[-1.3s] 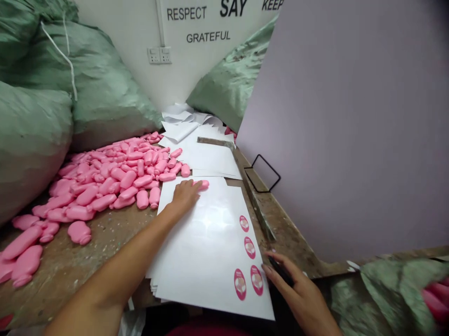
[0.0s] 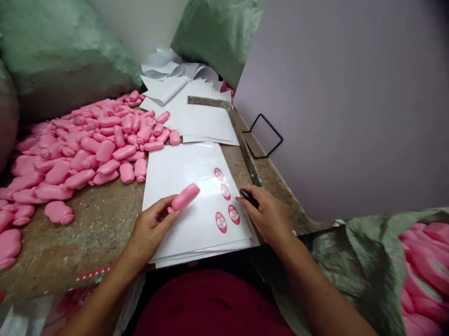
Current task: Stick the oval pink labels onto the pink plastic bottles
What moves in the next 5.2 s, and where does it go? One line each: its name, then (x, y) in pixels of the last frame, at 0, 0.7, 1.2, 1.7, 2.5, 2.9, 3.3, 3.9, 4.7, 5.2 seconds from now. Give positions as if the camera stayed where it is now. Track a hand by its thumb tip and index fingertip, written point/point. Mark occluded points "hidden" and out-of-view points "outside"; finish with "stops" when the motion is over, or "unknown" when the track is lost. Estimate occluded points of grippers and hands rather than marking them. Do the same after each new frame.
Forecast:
pink plastic bottle: (184, 197) (193, 209) (208, 231) (213, 239) (193, 199) (204, 210) (207, 219) (207, 219) (202, 217) (202, 218)
black craft knife: (249, 198) (251, 211) (235, 220) (233, 218) (240, 220) (247, 215) hidden hidden (234, 228) (241, 209)
oval pink label: (221, 222) (221, 222) (221, 222) (221, 222) (220, 225) (219, 226) (212, 226) (211, 223) (212, 228) (204, 227)
left hand: (180, 211)/(180, 199) (200, 196)/(198, 190) (205, 230)/(217, 223) (201, 240)/(221, 227) (203, 192)/(199, 191) (208, 196)/(211, 194) (197, 194)/(216, 199) (199, 196)/(214, 200) (196, 198)/(210, 198) (197, 197)/(210, 200)
right hand: (238, 199)/(235, 193) (231, 213)/(227, 204) (231, 219)/(226, 217) (229, 218)/(226, 219) (225, 216)/(235, 225) (226, 214)/(227, 221) (217, 213)/(222, 223) (215, 211)/(222, 221) (215, 235)/(206, 218) (227, 207)/(225, 203)

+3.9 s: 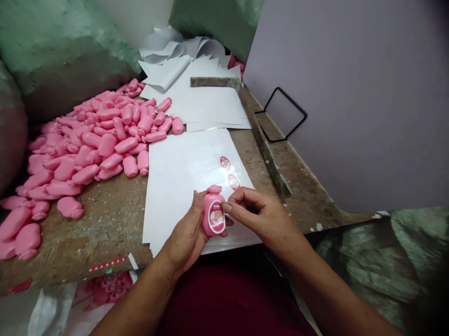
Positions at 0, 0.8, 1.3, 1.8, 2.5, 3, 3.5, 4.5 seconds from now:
black craft knife: hidden (245, 222) (253, 201) (246, 209) (237, 208) (236, 204) (236, 203) (246, 203)
oval pink label: (217, 217) (218, 223) (209, 222) (215, 218) (217, 222) (215, 220) (214, 219) (206, 210)
left hand: (201, 188)/(221, 191) (200, 190)/(216, 189) (201, 189)/(217, 191) (202, 191)/(214, 189) (198, 190)/(214, 190) (198, 190)/(215, 191) (199, 191)/(216, 192) (215, 201)/(212, 191)
right hand: (221, 204)/(231, 215) (222, 231)/(212, 212) (236, 199)/(234, 194) (220, 212)/(229, 219) (219, 213)/(227, 202) (218, 211)/(231, 199) (214, 210)/(230, 198) (225, 204)/(231, 207)

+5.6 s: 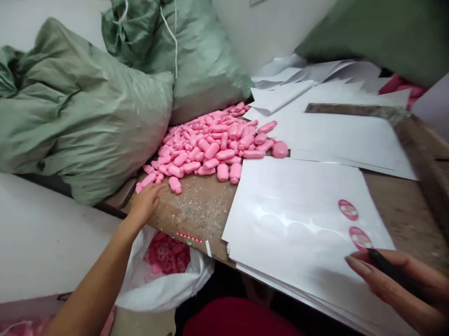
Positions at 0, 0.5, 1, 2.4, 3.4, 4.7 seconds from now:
pink plastic bottle: (175, 185) hidden hidden (347, 298) (322, 233) (343, 262)
black craft knife: hidden outside outside (414, 299) outside (441, 281)
oval pink label: hidden (407, 286) (407, 286) (407, 286) outside (372, 274)

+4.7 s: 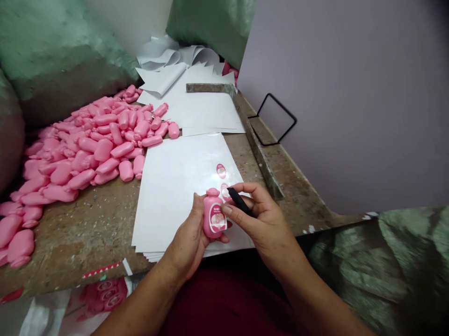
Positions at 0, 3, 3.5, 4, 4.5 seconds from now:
pink plastic bottle: hidden (139, 199) (220, 205) stops
black craft knife: (241, 203) (245, 187) (242, 188) stops
left hand: (200, 189)/(223, 196) (164, 198)/(160, 190) (218, 205)/(230, 193) stops
right hand: (222, 205)/(231, 192) (237, 189)/(234, 185) (238, 186)/(233, 187) stops

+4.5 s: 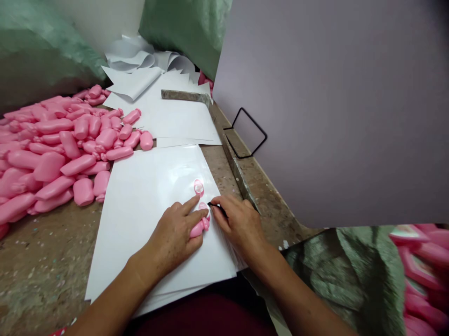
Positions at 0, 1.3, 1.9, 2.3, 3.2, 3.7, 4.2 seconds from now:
pink plastic bottle: (199, 228) (196, 229) (196, 228) (195, 229) (183, 213) (176, 209) (184, 247)
black craft knife: (219, 209) (220, 220) (220, 207) (219, 208) (218, 222) (240, 215) (211, 235)
oval pink label: (204, 210) (204, 210) (204, 210) (204, 210) (203, 214) (218, 227) (189, 258)
left hand: (195, 228)/(209, 214) (193, 228)/(206, 219) (193, 227)/(206, 215) (193, 228)/(206, 215) (190, 218)/(193, 206) (194, 216)/(189, 205) (163, 217)/(191, 218)
right hand: (214, 205)/(210, 207) (211, 220)/(205, 204) (214, 206)/(209, 203) (214, 206)/(208, 204) (209, 223)/(199, 210) (220, 221)/(223, 220) (194, 238)/(202, 229)

